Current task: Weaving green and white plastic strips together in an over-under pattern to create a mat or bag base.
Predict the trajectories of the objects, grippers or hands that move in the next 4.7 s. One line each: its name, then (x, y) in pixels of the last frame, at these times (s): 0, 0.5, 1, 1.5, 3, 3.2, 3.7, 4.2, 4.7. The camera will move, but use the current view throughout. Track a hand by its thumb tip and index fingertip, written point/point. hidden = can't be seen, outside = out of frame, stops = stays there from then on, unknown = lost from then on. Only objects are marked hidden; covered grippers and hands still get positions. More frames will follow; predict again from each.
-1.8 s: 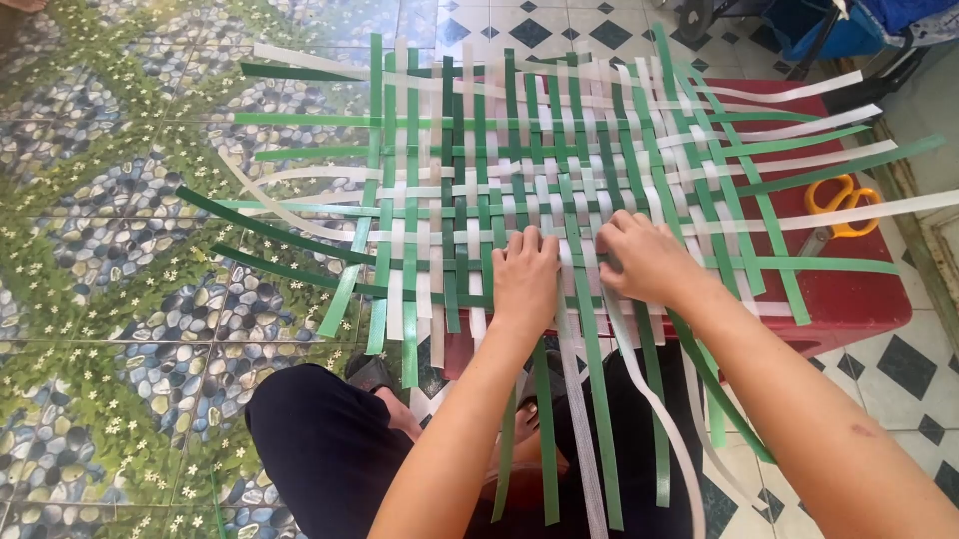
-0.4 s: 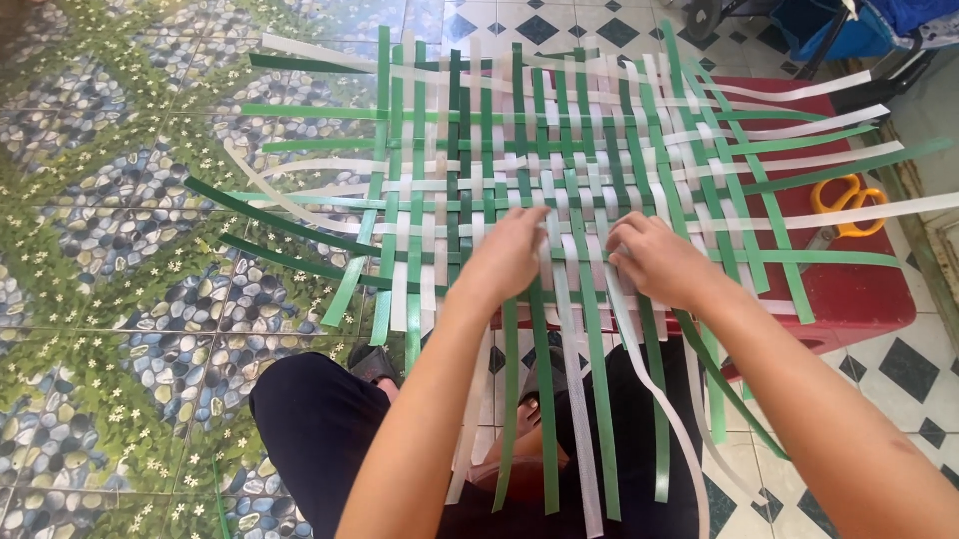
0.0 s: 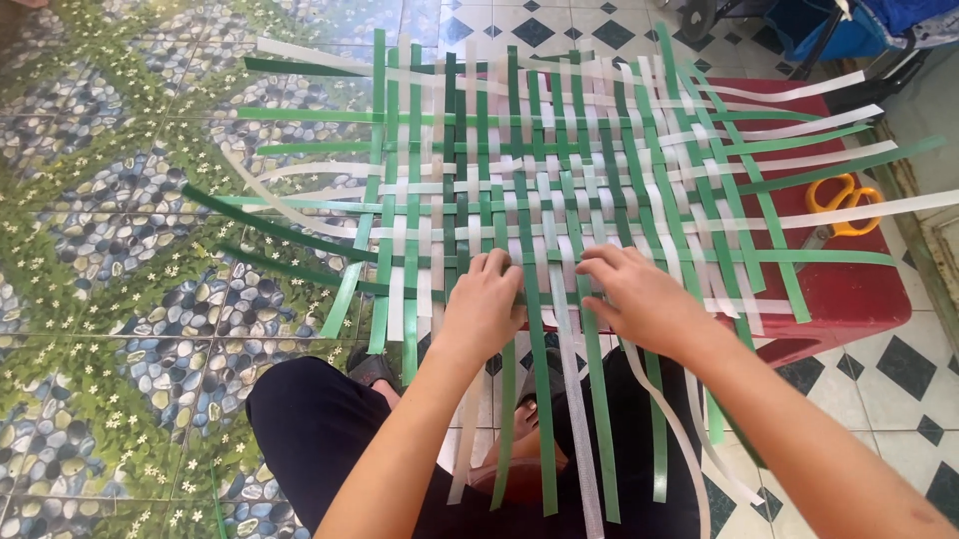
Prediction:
left hand: (514, 311)/(510, 295) (518, 307)/(509, 295) (510, 303)/(511, 295) (506, 291)/(510, 287) (579, 302)/(584, 282) (586, 301)/(588, 274) (592, 292)/(598, 278) (589, 283)/(600, 281) (583, 290)/(596, 283)
right hand: (587, 302)/(578, 274) (577, 307)/(575, 284) (575, 308)/(577, 293) (581, 300)/(583, 292) (648, 284)/(635, 261) (633, 304)/(635, 281) (624, 295)/(634, 281) stops

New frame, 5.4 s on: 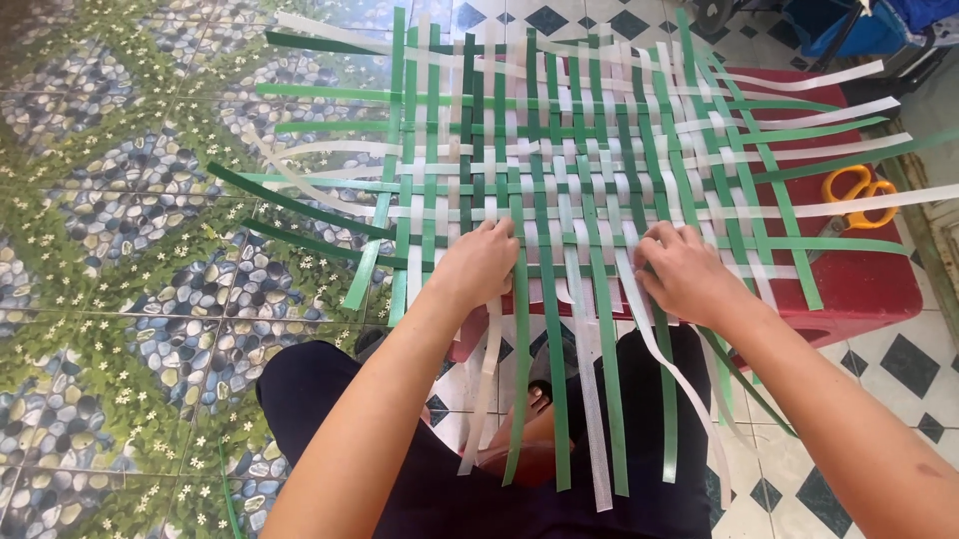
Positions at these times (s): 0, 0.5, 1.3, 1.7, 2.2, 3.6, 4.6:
left hand: (501, 278)/(506, 257) (504, 277)/(508, 254) (547, 325)/(549, 309) (316, 366)/(336, 347) (391, 295)/(417, 272) (369, 309)/(391, 324) (396, 318)/(402, 325)
right hand: (640, 277)/(644, 266) (639, 278)/(645, 267) (655, 279)/(645, 276) (792, 279)/(766, 271) (730, 337)/(735, 310) (772, 376)/(786, 356) (622, 214)/(653, 157)

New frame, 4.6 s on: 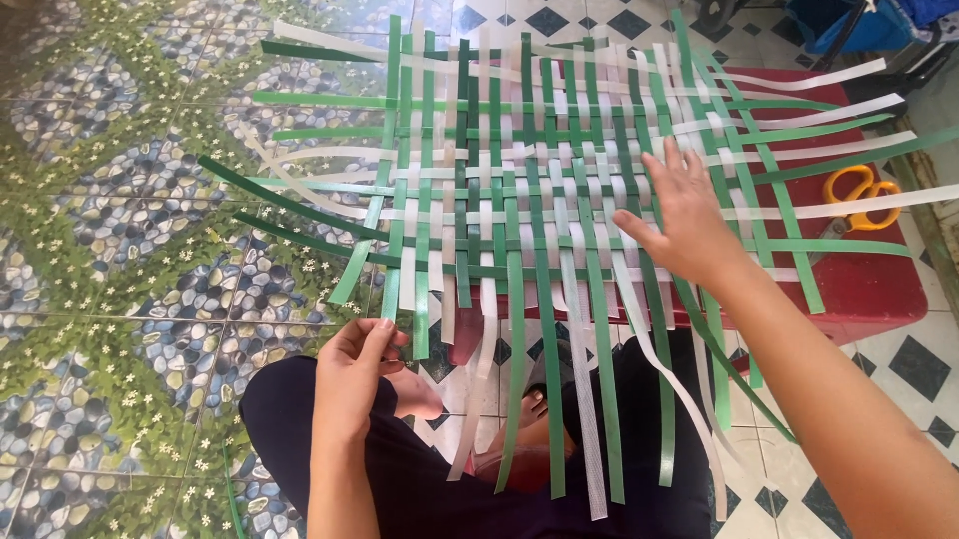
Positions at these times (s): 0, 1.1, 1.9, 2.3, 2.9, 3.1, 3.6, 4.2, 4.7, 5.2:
left hand: (389, 323)/(395, 330) (384, 339)/(388, 364) (375, 342)/(374, 320) (380, 339)/(378, 322) (380, 348)/(372, 347) (380, 346)/(368, 354) (371, 348)/(364, 351) (375, 341)/(360, 349) (375, 335)/(366, 345) (376, 334)/(367, 340)
right hand: (613, 217)/(645, 160) (585, 219)/(622, 175) (585, 227)/(624, 180) stops

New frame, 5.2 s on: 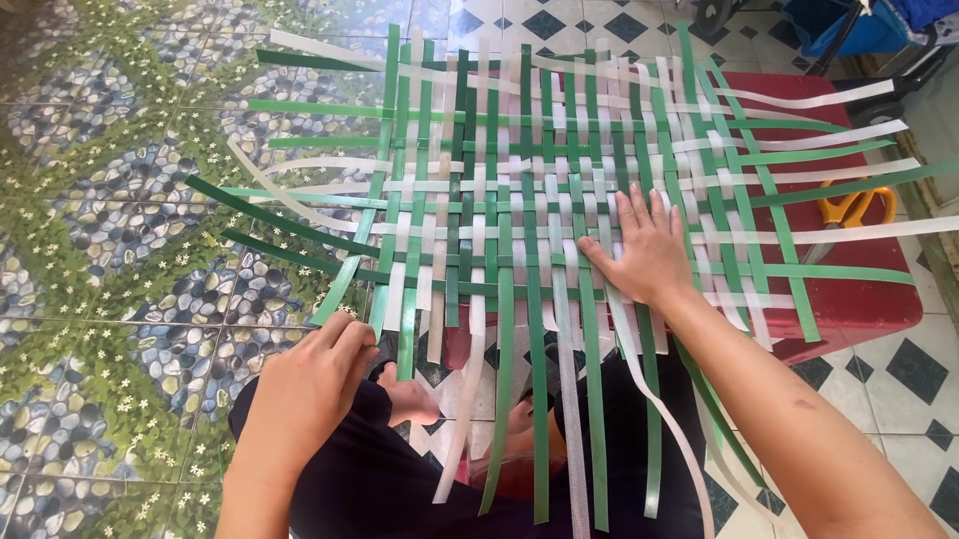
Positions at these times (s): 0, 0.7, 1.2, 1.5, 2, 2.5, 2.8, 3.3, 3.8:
left hand: (368, 345)/(359, 352) (370, 355)/(357, 361) (369, 349)/(356, 359) (367, 352)/(354, 360) (478, 351)/(480, 328) (585, 300)/(578, 253) (585, 275)/(566, 234) (591, 277)/(558, 232) (592, 277)/(562, 231)
right hand: (580, 242)/(618, 194) (580, 241)/(618, 193) (580, 241)/(618, 193) (580, 242)/(618, 194) (579, 243)/(618, 195) (584, 236)/(624, 196) (594, 234)/(624, 197) (653, 213)/(652, 191) (668, 245)/(658, 229)

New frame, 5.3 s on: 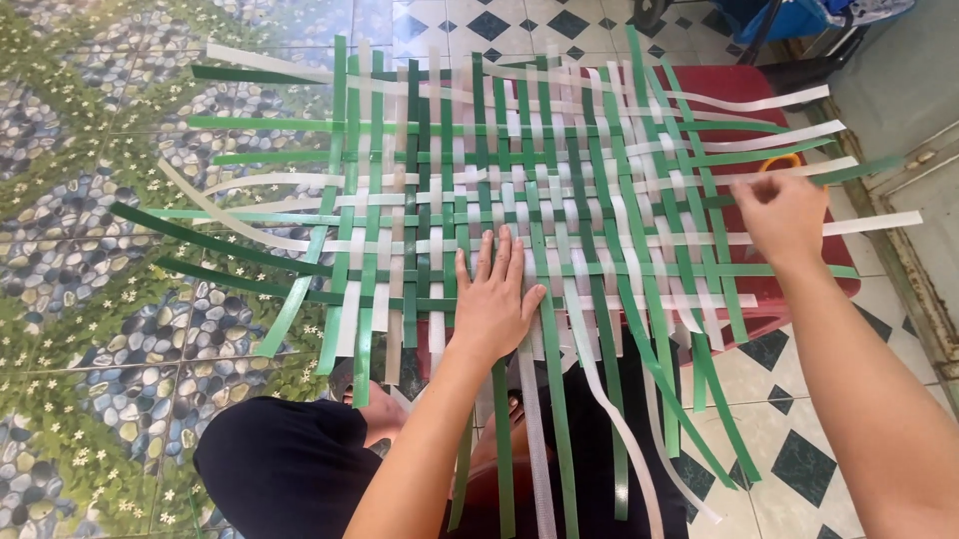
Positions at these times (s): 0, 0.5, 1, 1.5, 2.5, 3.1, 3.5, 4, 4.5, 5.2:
right hand: (734, 178)/(740, 198) (660, 196)/(702, 186) (662, 191)/(702, 184) (667, 174)/(693, 180) (653, 249)/(703, 232) stops

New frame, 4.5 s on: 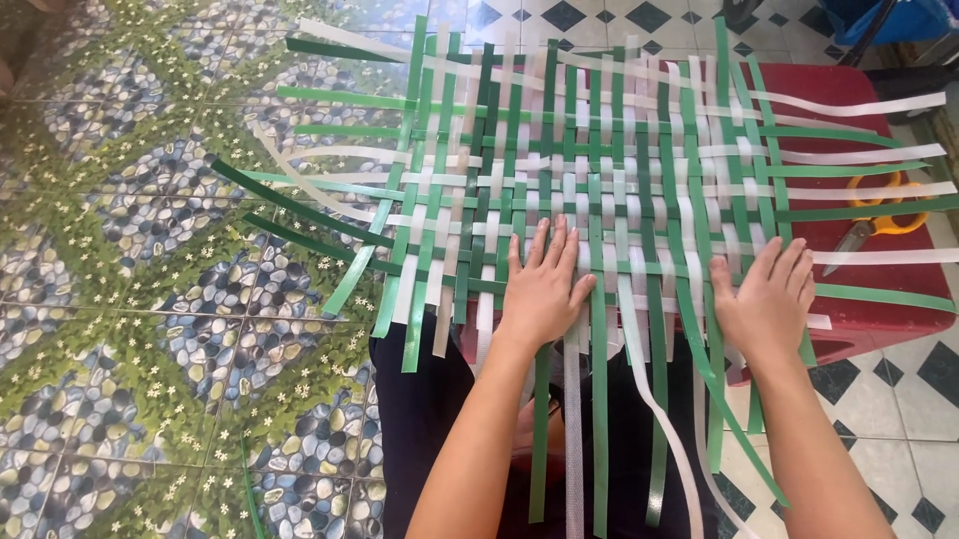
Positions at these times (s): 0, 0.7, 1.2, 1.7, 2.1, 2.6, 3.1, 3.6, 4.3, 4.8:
right hand: (720, 258)/(780, 239) (718, 258)/(778, 237) (719, 258)/(778, 237) (717, 258)/(778, 237) (717, 258)/(779, 236) (718, 259)/(779, 238) (718, 258)/(782, 238) (711, 268)/(773, 243) (789, 198)/(804, 189) (771, 216)/(788, 191)

